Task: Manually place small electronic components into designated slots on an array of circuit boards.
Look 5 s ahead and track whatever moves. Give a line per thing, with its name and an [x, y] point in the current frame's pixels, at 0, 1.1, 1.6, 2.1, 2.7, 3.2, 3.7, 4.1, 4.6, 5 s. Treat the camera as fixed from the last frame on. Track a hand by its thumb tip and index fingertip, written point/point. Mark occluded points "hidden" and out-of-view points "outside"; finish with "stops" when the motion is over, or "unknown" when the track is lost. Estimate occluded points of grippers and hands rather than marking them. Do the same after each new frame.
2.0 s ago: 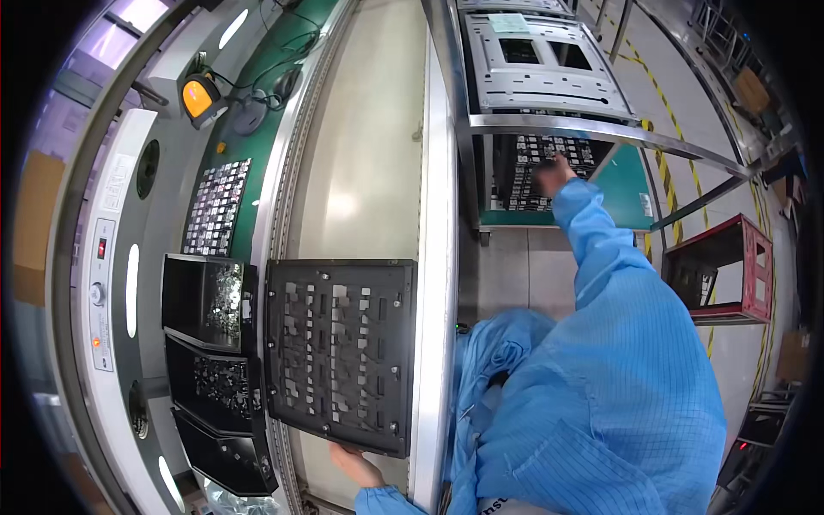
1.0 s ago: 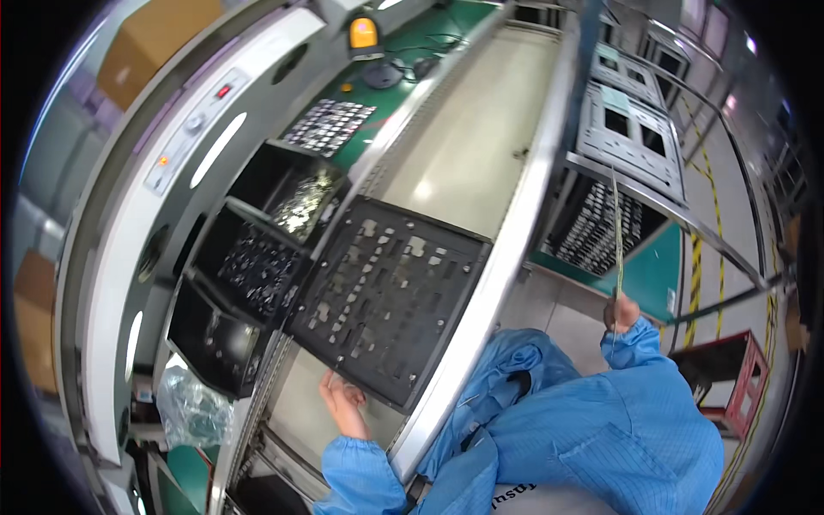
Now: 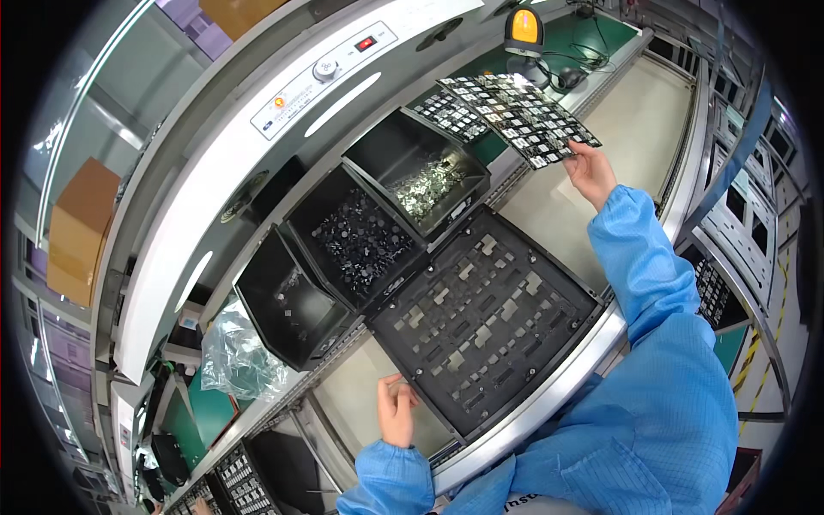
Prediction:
black and white circuit board panel: [521, 117] [529, 105] [480, 240] [535, 343] [502, 291] [500, 302] [467, 328] stops
left hand: [402, 386]/[401, 377] [403, 389]/[400, 383] [493, 426]/[445, 363] [425, 389]/[455, 363] [386, 382]/[385, 359] [432, 397]/[430, 376] [479, 412]/[464, 381] [477, 429]/[464, 386] [465, 424]/[457, 387] [464, 406]/[453, 376]
right hand: [570, 143]/[567, 137] [581, 137]/[578, 133] [599, 291]/[590, 244] [633, 276]/[594, 274] [597, 290]/[581, 258] [589, 303]/[581, 267] [573, 323]/[553, 289] [533, 373]/[520, 356] [592, 327]/[568, 302] [575, 314]/[567, 293]

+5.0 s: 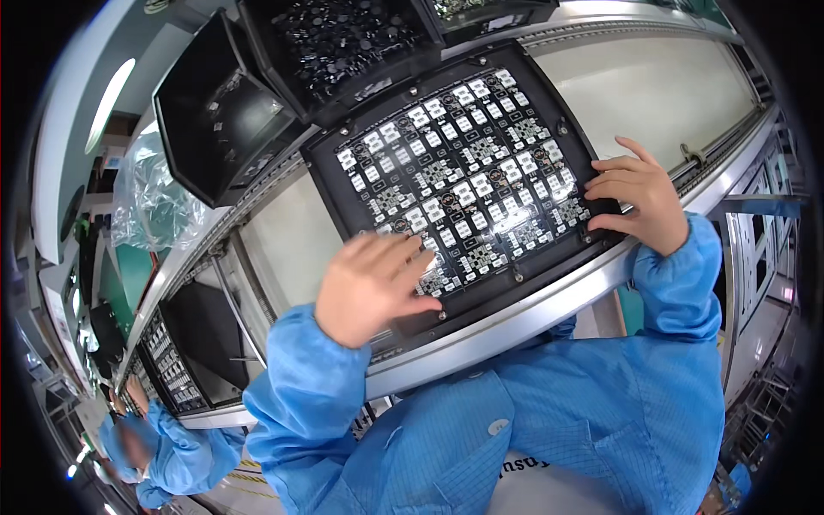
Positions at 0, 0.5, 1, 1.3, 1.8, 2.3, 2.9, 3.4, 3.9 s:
black and white circuit board panel: [463, 178] [457, 188] [450, 192] [458, 187] [468, 181] [460, 180] [557, 157] [543, 134] [543, 134]
left hand: [423, 291]/[418, 245] [356, 156]/[364, 118] [353, 161]/[368, 124] [356, 159]/[373, 133] [401, 198]/[369, 153] [418, 200]/[363, 145] [532, 163]/[514, 100] [387, 61]/[391, 56] [386, 40]/[391, 35]
right hand: [596, 220]/[596, 189] [456, 93]/[432, 73] [425, 92]/[431, 91] [425, 98]/[431, 96] [490, 60]/[488, 53] [528, 8]/[516, 2] outside outside [469, 81]/[463, 76]

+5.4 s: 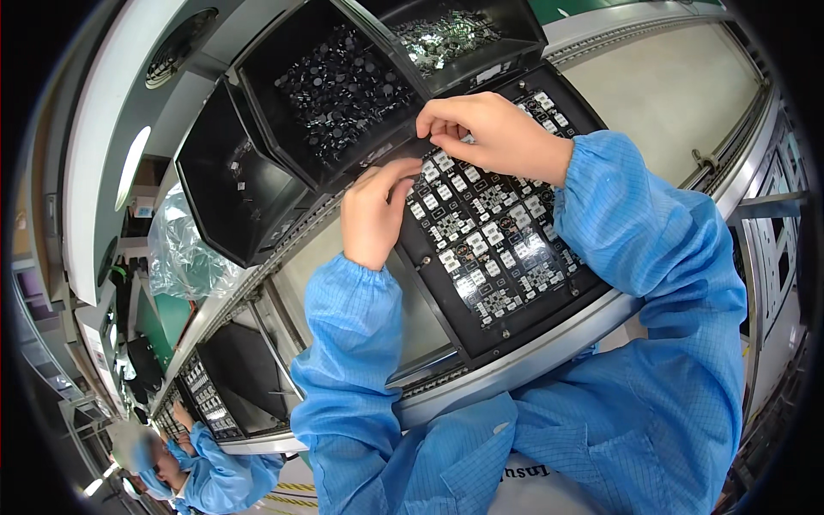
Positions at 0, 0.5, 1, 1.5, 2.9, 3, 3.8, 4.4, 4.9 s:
left hand: [408, 183]/[416, 164] [407, 188]/[420, 170] [389, 158]/[395, 138] [357, 118]/[357, 119] [415, 267]/[415, 242] [433, 264]/[436, 232] [444, 261]/[451, 233] [439, 267]/[445, 254] [431, 272]/[442, 255]
right hand: [439, 143]/[429, 133] [447, 91]/[435, 80] [441, 58]/[435, 53] [463, 23]/[460, 19] [477, 254]/[453, 253] [481, 236]/[453, 221] [498, 182]/[476, 164] [498, 151]/[471, 130] [508, 150]/[481, 130]

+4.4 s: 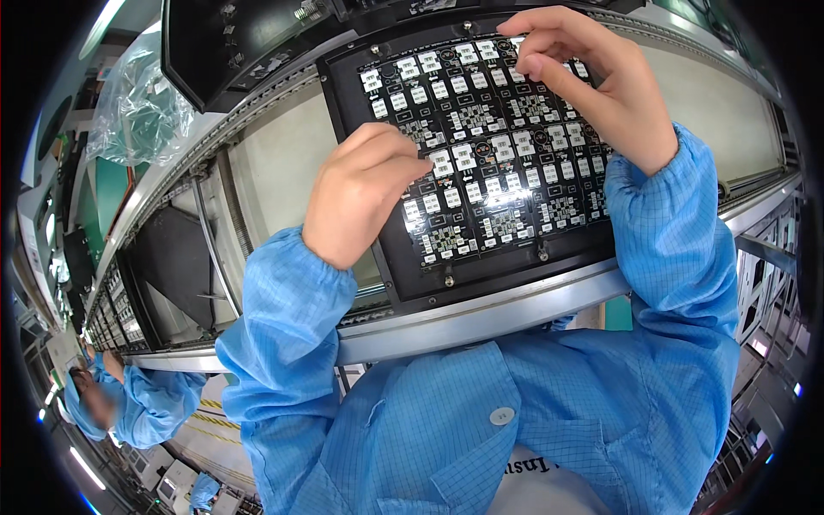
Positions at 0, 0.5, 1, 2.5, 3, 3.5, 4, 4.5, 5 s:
black and white circuit board panel: [491, 138] [491, 138] [491, 138] [491, 138] [491, 138] [491, 138] [491, 138] [491, 138] [469, 141]
black board carrier tray: [487, 144] [487, 144] [487, 144] [487, 144] [487, 144] [487, 144] [487, 144] [487, 144] [469, 146]
left hand: [408, 179]/[421, 164] [398, 182]/[417, 164] outside unknown
right hand: [538, 65]/[515, 30] [560, 66]/[534, 32] [771, 365]/[769, 383] unknown

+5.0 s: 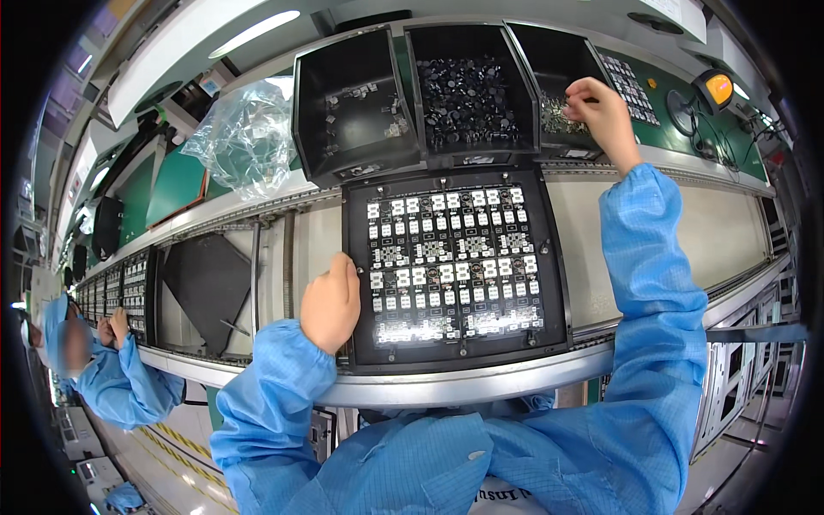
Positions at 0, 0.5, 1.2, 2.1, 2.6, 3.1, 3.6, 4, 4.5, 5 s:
left hand: [352, 268]/[348, 271] [353, 234]/[354, 230] [403, 210]/[413, 199] [409, 205]/[417, 194] [413, 205]/[423, 193] [417, 203]/[425, 193] [432, 207]/[438, 200] [422, 209]/[440, 200] [422, 213]/[437, 203] [427, 141]/[433, 139]
right hand: [570, 98]/[566, 93] [437, 195]/[430, 183] [450, 209]/[445, 196] [455, 210]/[453, 204] [454, 219]/[451, 208] [445, 212]/[446, 204] [485, 173]/[478, 164] [524, 118]/[516, 112] [517, 130]/[513, 119] [522, 122]/[523, 117]

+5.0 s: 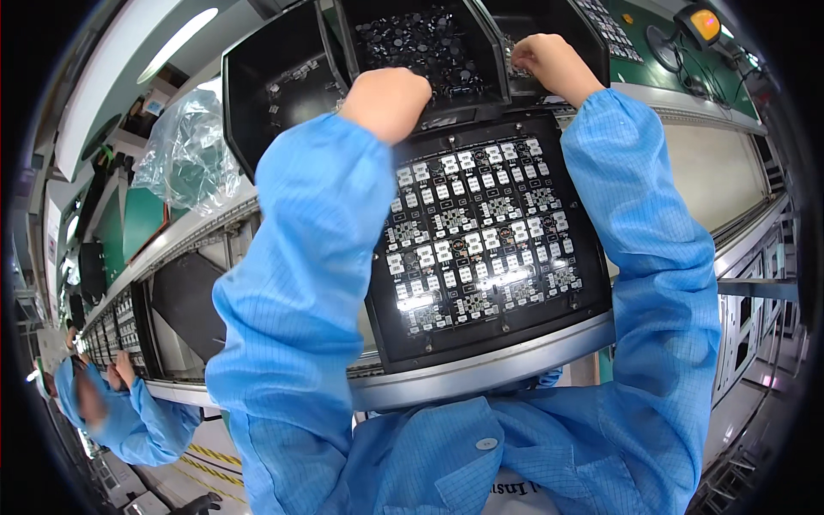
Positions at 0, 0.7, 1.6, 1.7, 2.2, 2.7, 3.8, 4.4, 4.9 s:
left hand: [413, 95]/[418, 91] [441, 89]/[438, 77] [328, 213]/[339, 196] [332, 212]/[343, 192] [447, 257]/[455, 219] [435, 255]/[451, 221] [414, 269]/[433, 250] [441, 200]/[453, 188] [439, 82]/[440, 83]
right hand: [514, 61]/[514, 56] [537, 59]/[533, 55] [482, 252]/[475, 242] [481, 252]/[473, 243] [548, 44]/[544, 41] [529, 54]/[520, 50] [533, 41]/[531, 36] [461, 160]/[458, 153] [463, 170]/[459, 160]

